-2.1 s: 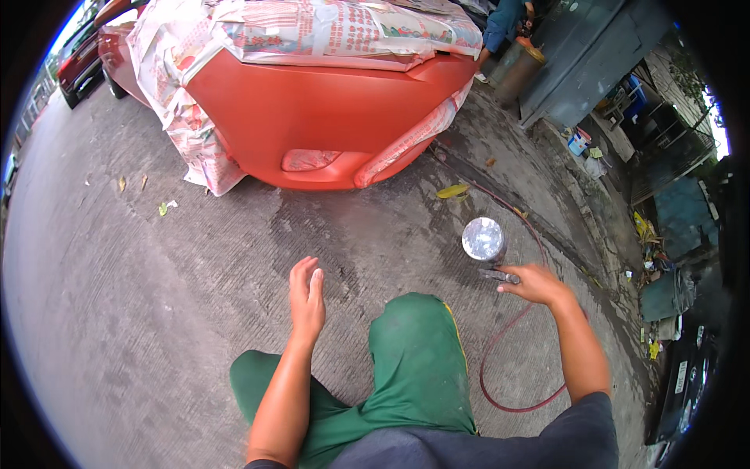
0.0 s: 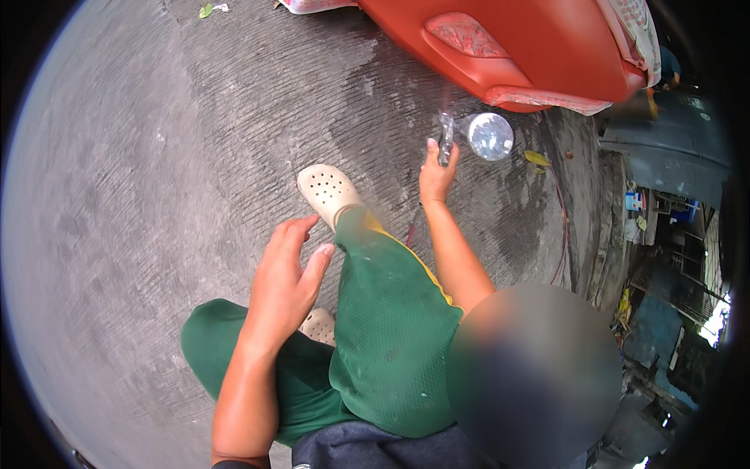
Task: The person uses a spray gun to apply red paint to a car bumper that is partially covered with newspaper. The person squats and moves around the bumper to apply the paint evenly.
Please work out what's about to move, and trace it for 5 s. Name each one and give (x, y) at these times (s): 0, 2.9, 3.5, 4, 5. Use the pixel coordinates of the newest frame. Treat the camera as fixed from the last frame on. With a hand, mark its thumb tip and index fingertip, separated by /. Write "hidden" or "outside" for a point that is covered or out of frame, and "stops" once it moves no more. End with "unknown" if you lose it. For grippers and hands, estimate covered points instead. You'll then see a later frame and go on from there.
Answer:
metal spray gun with paint cup: (469, 135) (540, 139) (540, 108) (422, 57) (622, 107)
left hand: (324, 249)/(313, 219) (346, 219)/(332, 197) (355, 220)/(339, 193) (362, 229)/(346, 204) (352, 224)/(336, 200)
right hand: (428, 141)/(441, 141) (493, 136)/(499, 139) (481, 123)/(496, 117) (405, 103)/(425, 82) (548, 95)/(552, 98)

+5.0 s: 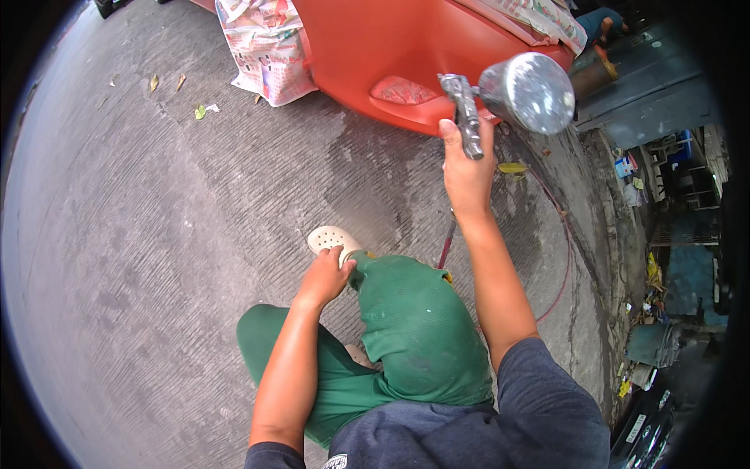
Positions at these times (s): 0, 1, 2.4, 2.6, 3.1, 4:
metal spray gun with paint cup: (504, 98) outside (236, 38) (247, 68) (249, 108) (380, 161)
left hand: (352, 262)/(337, 248) (365, 253)/(350, 238) (365, 263)/(353, 245) (367, 264)/(355, 246) (366, 269)/(355, 249) (356, 288)/(345, 268)
right hand: (439, 124)/(453, 121) (441, 18)/(456, 31) (264, 60)/(266, 43) (275, 86)/(277, 73) (284, 128)/(284, 115) (363, 188)/(375, 171)

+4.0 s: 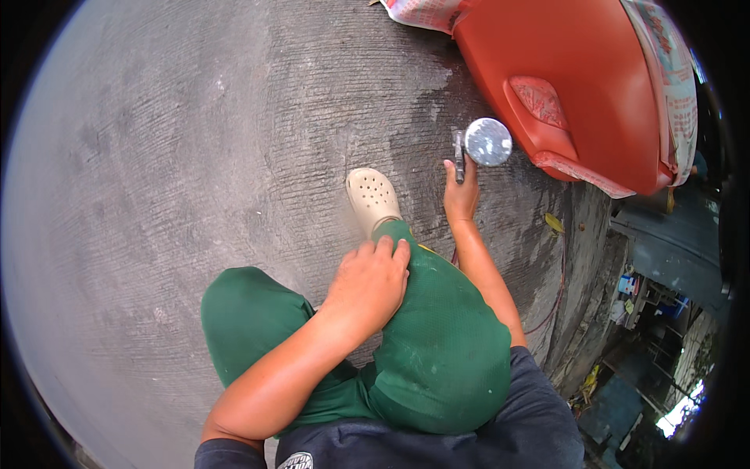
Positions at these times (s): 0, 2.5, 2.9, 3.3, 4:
metal spray gun with paint cup: (478, 145) (610, 280) (585, 375) (591, 365) (623, 274)
left hand: (403, 274)/(401, 245) (373, 240)/(371, 227) (428, 265)/(428, 248) (468, 310)/(474, 287) (553, 379)/(562, 359)
right hand: (446, 160)/(465, 151) (582, 274)/(583, 270) (574, 404)/(583, 391) (570, 367)/(572, 362) (611, 282)/(605, 273)

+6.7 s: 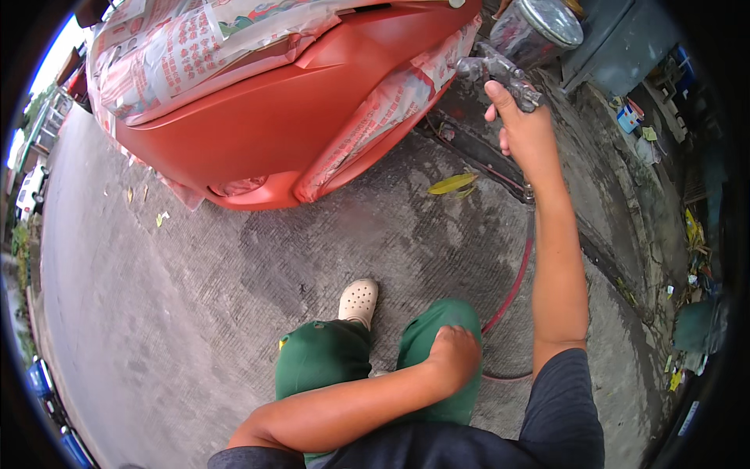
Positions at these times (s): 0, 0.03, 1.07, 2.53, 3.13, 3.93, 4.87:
metal spray gun with paint cup: (516, 56) (509, 56) outside outside outside (459, 29) (374, 38)
left hand: (462, 357)/(458, 349) (462, 355)/(459, 348) (466, 342)/(462, 337) (470, 342)/(468, 335) (469, 339)/(469, 329) (469, 345)/(467, 336) (475, 354)/(473, 344)
right hand: (489, 82)/(492, 96) (481, 85)/(485, 99) (452, 0)/(456, 23) outside/(455, 1) outside/(496, 10) (448, 53)/(451, 79) (359, 44)/(375, 63)

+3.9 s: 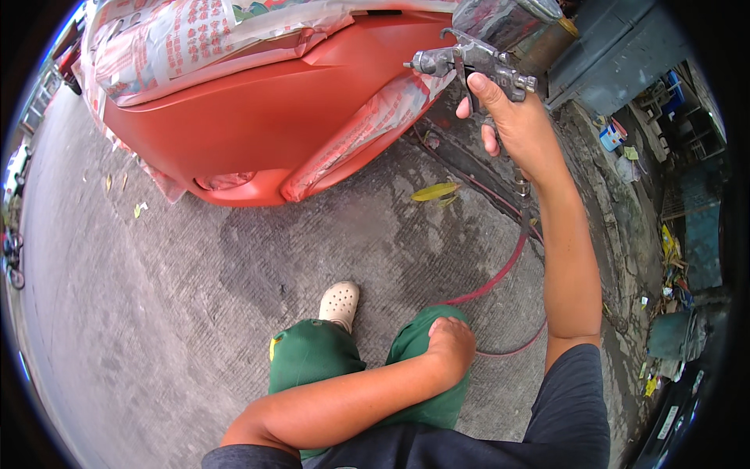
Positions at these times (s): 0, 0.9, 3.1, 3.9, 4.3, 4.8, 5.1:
metal spray gun with paint cup: (484, 49) (406, 45) (390, 203) (394, 192) (422, 167) (495, 196) (509, 348)
left hand: (456, 348)/(452, 339) (461, 357)/(459, 347) (243, 384)/(221, 330) (272, 387)/(250, 331) (284, 390)/(263, 338) (343, 340)/(339, 300) (358, 373)/(357, 337)
right hand: (473, 71)/(467, 94) (394, 49)/(400, 69) (373, 221)/(371, 217) (379, 220)/(381, 216) (406, 178)/(404, 179) (468, 206)/(469, 210) (485, 359)/(492, 358)

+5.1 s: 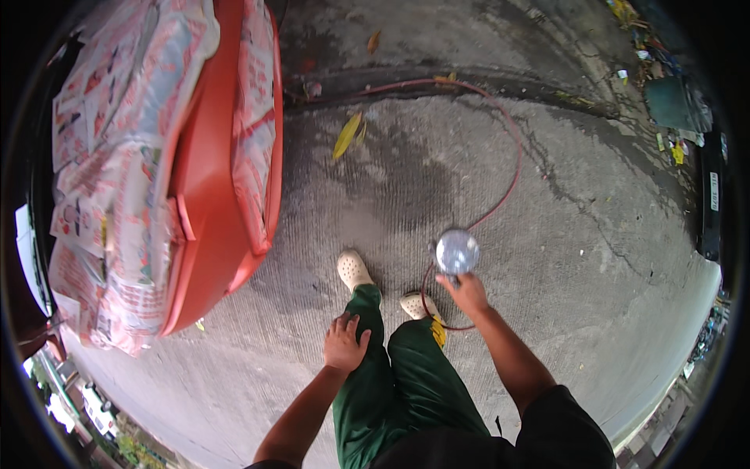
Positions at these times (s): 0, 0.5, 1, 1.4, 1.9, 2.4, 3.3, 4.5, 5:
metal spray gun with paint cup: (456, 258) (517, 326) (534, 315) (564, 266) (593, 235) (575, 257) (569, 249) (566, 248) (587, 237)
left hand: (368, 334)/(355, 316) (331, 346)/(322, 331) (290, 316)/(281, 307) (376, 218)/(368, 222) (397, 187)/(379, 193) (407, 167)/(390, 173) (415, 163)/(395, 179) (412, 172)/(396, 184) (407, 185)/(395, 185)
right hand: (437, 281)/(448, 270) (501, 368)/(516, 345) (500, 346)/(508, 332) (539, 294)/(540, 291) (571, 250)/(564, 253) (546, 261)/(541, 264) (545, 262)/(541, 266) (545, 269)/(542, 269) (572, 283)/(566, 276)

